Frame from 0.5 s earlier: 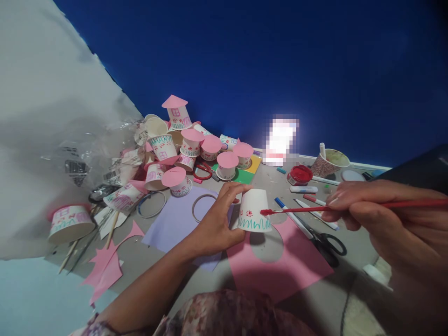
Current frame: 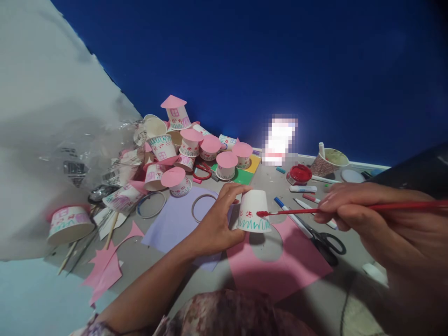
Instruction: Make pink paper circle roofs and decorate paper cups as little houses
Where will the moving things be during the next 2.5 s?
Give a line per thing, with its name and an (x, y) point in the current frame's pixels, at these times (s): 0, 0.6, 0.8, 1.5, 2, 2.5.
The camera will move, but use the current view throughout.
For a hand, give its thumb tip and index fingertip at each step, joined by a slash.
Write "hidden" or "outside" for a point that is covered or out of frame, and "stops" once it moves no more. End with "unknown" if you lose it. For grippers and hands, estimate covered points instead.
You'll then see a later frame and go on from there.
white paper cup with green grass and red flowers: (254, 211) (256, 211) (257, 211) (258, 213) (260, 214) (261, 217)
red paintbrush: (351, 209) (356, 210) (357, 208) (363, 207) (365, 208) (366, 209)
right hand: (334, 203)/(332, 219) (340, 202)/(336, 218) (346, 201)/(341, 216) (351, 201)/(345, 214) (358, 199)/(349, 214) (356, 204)/(350, 218)

